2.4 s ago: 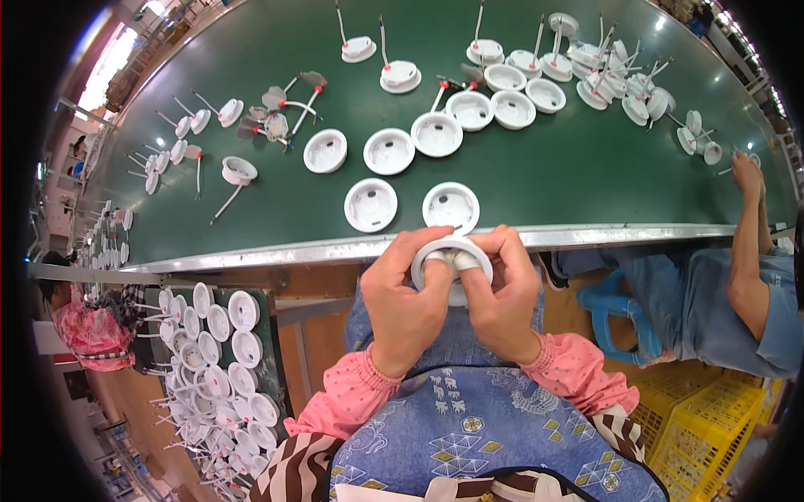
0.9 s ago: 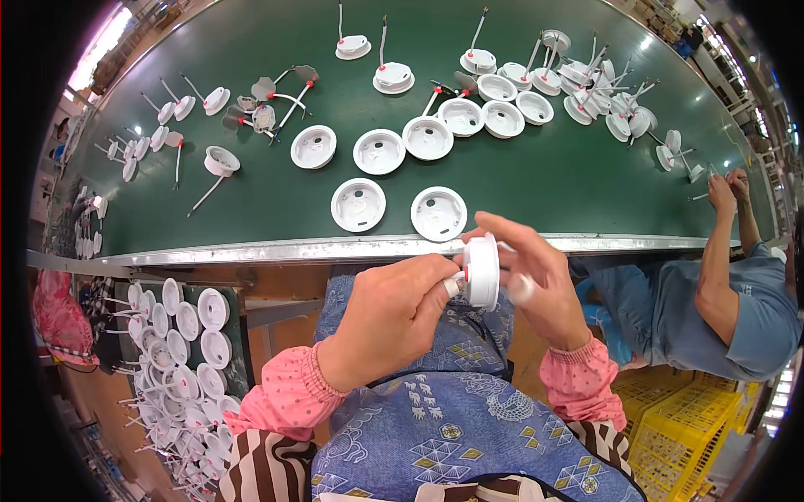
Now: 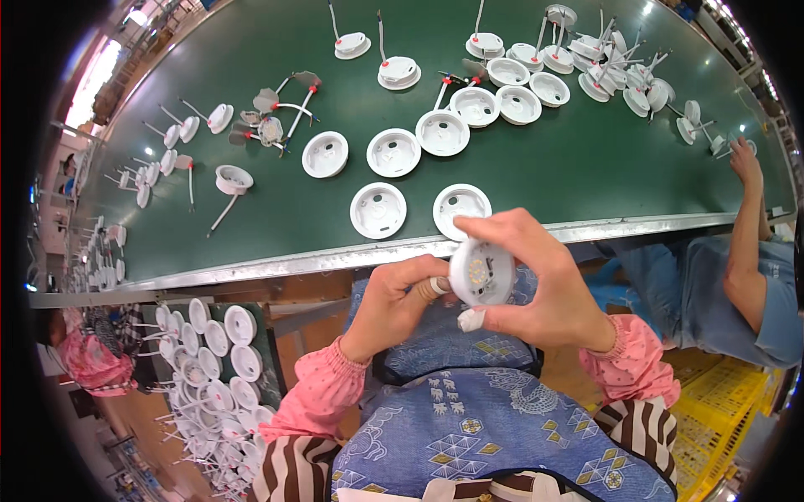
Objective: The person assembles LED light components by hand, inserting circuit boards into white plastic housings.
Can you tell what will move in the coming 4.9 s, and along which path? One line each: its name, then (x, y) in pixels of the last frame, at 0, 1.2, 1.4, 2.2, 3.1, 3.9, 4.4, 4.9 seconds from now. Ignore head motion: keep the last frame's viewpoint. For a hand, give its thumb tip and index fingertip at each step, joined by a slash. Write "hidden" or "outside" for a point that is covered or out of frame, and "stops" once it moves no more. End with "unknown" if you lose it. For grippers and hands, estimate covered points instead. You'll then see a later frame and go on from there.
white round housing with LED board and wire: (481, 270) (436, 257) (437, 234) (413, 255) (408, 256) (216, 273) hidden hidden
left hand: (451, 287)/(460, 278) (426, 264)/(426, 219) (417, 271)/(392, 210) (398, 246)/(403, 219) (390, 249)/(395, 223) (216, 292)/(196, 265) (166, 424)/(155, 412) (124, 334)/(114, 310)
right hand: (483, 310)/(469, 229) (446, 250)/(438, 224) (443, 232)/(450, 207) (421, 240)/(424, 221) (414, 243)/(416, 229) (588, 159)/(581, 133) (580, 152)/(569, 134) (577, 121)/(589, 89)

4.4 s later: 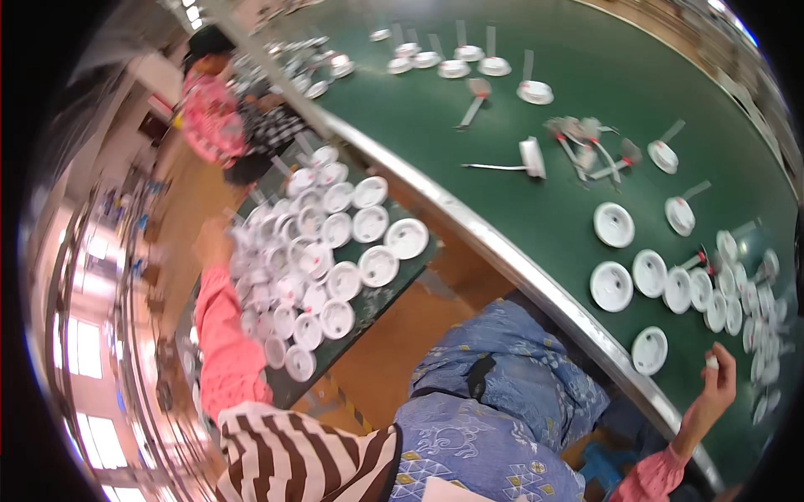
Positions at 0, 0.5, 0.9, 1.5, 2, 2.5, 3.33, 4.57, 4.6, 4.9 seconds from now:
white round plastic housing: (678, 290) (678, 290) (678, 290) (646, 298) (637, 295) stops
white round plastic housing: (700, 289) (700, 289) (700, 289) (669, 257) (658, 255) stops
white round plastic housing: (716, 310) (716, 310) (716, 310) (677, 293) (669, 294) stops
white round plastic housing: (732, 314) (732, 314) (716, 310) (696, 294) stops
pair of LED boards with white wires: (695, 250) (695, 250) (695, 250) (665, 234) (689, 153) (415, 112) (427, 112) stops
LED board with white wire and red grommet: (710, 258) (710, 258) (710, 258) (710, 258) (704, 218) (744, 179) (561, 181) stops
LED board with white wire and red grommet: (573, 157) (573, 157) (573, 157) (573, 157) (573, 157) (573, 157) (573, 157) (589, 100) (590, 97) (640, 272)
left hand: (221, 235)/(223, 218) (283, 146)/(295, 120) (654, 246)/(674, 235) (659, 226)/(668, 222) (661, 142)/(672, 134) (405, 112)/(411, 105) (582, 236)/(603, 227) (549, 89)/(545, 60) (558, 106)/(560, 88) (607, 266)/(602, 268)
right hand: (710, 362)/(713, 345) (719, 338)/(742, 322) (693, 319)/(718, 291) (678, 303)/(702, 264) (705, 225)/(704, 208) (747, 196)/(745, 178) (684, 249)/(682, 236) (600, 118)/(617, 118) (606, 140)/(625, 139) (618, 331)/(663, 275)

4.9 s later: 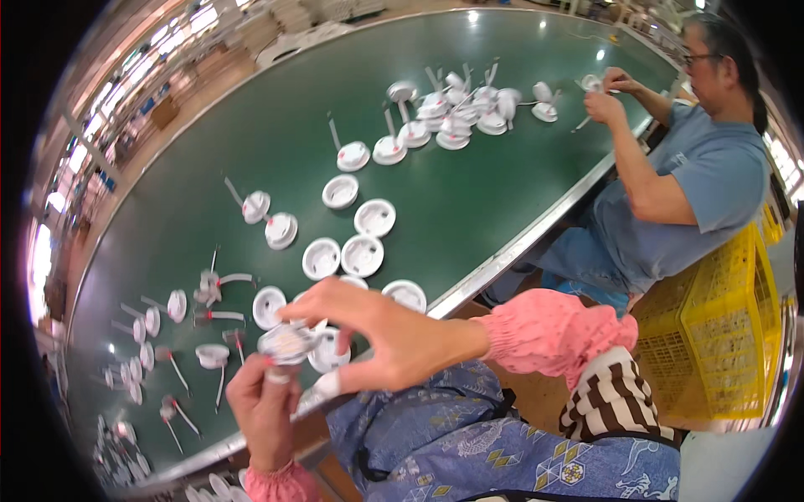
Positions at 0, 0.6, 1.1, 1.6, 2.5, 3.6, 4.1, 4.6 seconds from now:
white round plastic housing: (316, 310) (316, 310) (316, 310) (316, 310) (292, 335) (306, 367) (309, 372) (317, 373)
LED board with white wire and red grommet: (288, 341) (390, 373) (400, 354) (499, 301) (503, 262) (342, 365) (317, 374) (316, 380)
left hand: (281, 366)/(288, 363) (373, 392)/(384, 403) (372, 389)/(382, 395) (358, 372)/(369, 349) (297, 335)/(276, 324) (316, 393)/(272, 355) (320, 396)/(271, 356) (329, 392)/(271, 357)
right hand: (331, 387)/(287, 328) (399, 391)/(349, 369) (392, 359)/(371, 345) (494, 309)/(476, 284) (501, 270)/(486, 241) (326, 366)/(312, 353) (315, 377)/(290, 364) (317, 380)/(297, 371)

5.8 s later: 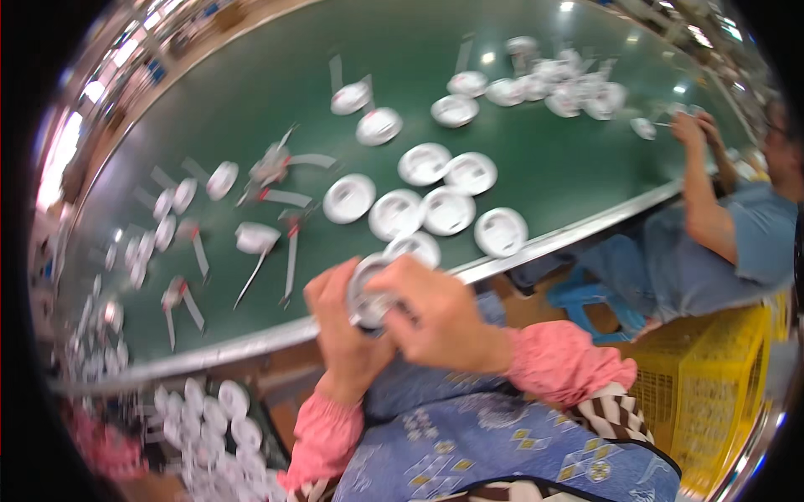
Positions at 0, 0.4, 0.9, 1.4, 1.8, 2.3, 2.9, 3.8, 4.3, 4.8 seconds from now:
white round plastic housing: (374, 291) (377, 295) (375, 299) (373, 307) (360, 312) (360, 323) (398, 327) (381, 326) (338, 339) (337, 336)
LED board with white wire and red grommet: (381, 299) (379, 307) (375, 308) (374, 321) (361, 322) (382, 322) (407, 321) (388, 327) (341, 346) (338, 336)
left hand: (393, 308)/(354, 266) (400, 312)/(352, 269) (389, 329)/(347, 264) (359, 323)/(340, 282) (354, 332)/(359, 310) (347, 340)/(353, 315) (378, 352)/(387, 345) (373, 358)/(368, 330) (342, 375)/(320, 325) (339, 349)/(318, 320)
right hand: (389, 312)/(375, 289) (385, 312)/(374, 295) (386, 312)/(369, 297) (389, 323)/(367, 314) (382, 330)/(360, 315) (387, 356)/(325, 320) (421, 357)/(378, 315) (400, 354)/(351, 306) (380, 353)/(353, 325) (363, 334)/(356, 324)

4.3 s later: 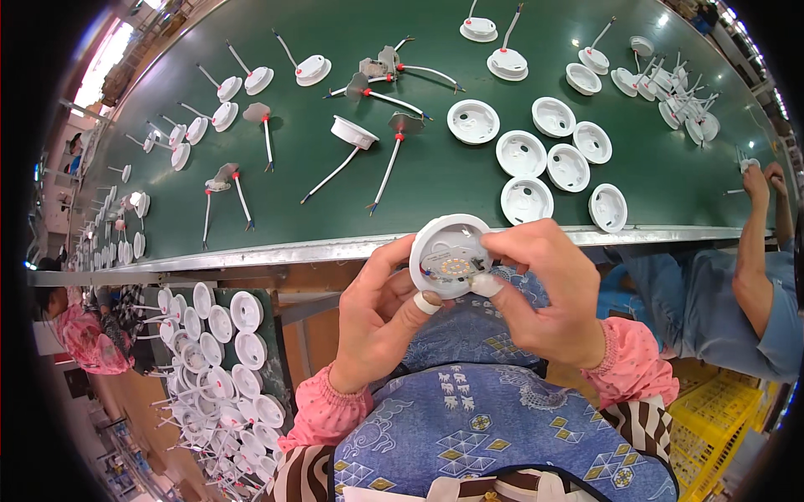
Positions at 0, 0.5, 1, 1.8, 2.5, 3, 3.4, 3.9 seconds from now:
LED board with white wire and red grommet: (452, 265) (447, 253) (453, 252) (445, 241) (440, 263) (441, 251) (433, 252) (444, 249)
left hand: (440, 300)/(425, 235) (440, 270)/(426, 229) (437, 260)/(433, 233) (428, 254)/(420, 213) (425, 256)/(433, 228) (422, 250)/(424, 214) (416, 245)/(420, 214) (411, 246)/(415, 213)
right hand: (492, 284)/(491, 241) (475, 258)/(481, 244) (477, 251)/(478, 222) (457, 245)/(463, 222) (452, 254)/(447, 239) (452, 241)/(450, 225) (446, 248)/(444, 231) (454, 242)/(451, 224)

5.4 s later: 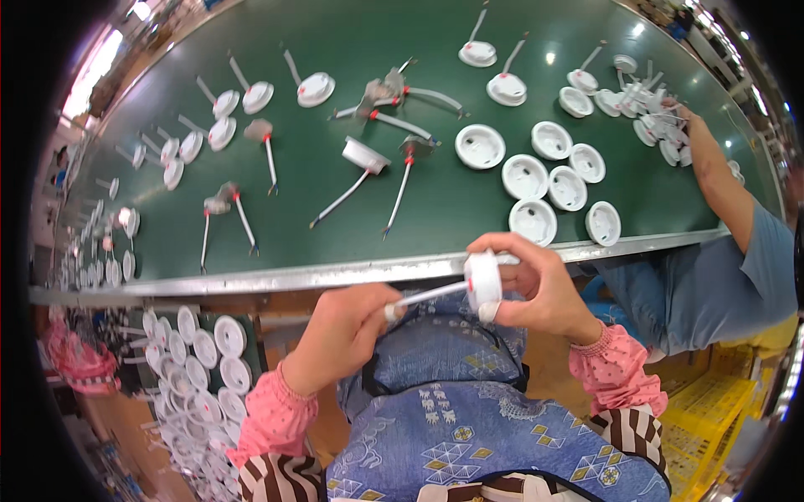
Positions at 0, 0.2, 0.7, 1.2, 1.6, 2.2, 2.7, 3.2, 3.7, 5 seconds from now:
white round plastic housing: (484, 284) (470, 304) (412, 68) (424, 56) stops
white round plastic housing: (533, 221) (533, 221) (533, 221) (533, 221) (533, 221) (533, 221) (533, 221) (533, 221) (533, 221) (446, 226)
LED board with white wire and red grommet: (394, 83) (394, 83) (393, 84) (393, 85) (392, 63) (440, 203) (479, 274) (453, 301) (526, 314) (579, 264)
left hand: (388, 313)/(397, 305) (366, 316)/(385, 305) (364, 46)/(373, 43) (394, 60)/(393, 48) (378, 61)/(378, 59) (434, 242)/(442, 232) (445, 287)/(443, 294) (429, 299)/(429, 330) (431, 332)/(457, 317) (452, 264)/(437, 193)
right hand: (487, 318)/(473, 253) (484, 337)/(461, 272) (576, 249)/(581, 211) (599, 221)/(605, 195) (615, 226)/(618, 199) (470, 199)/(456, 170) (480, 294)/(465, 238) (455, 331)/(443, 274) (530, 340)/(534, 288) (581, 267)/(588, 243)

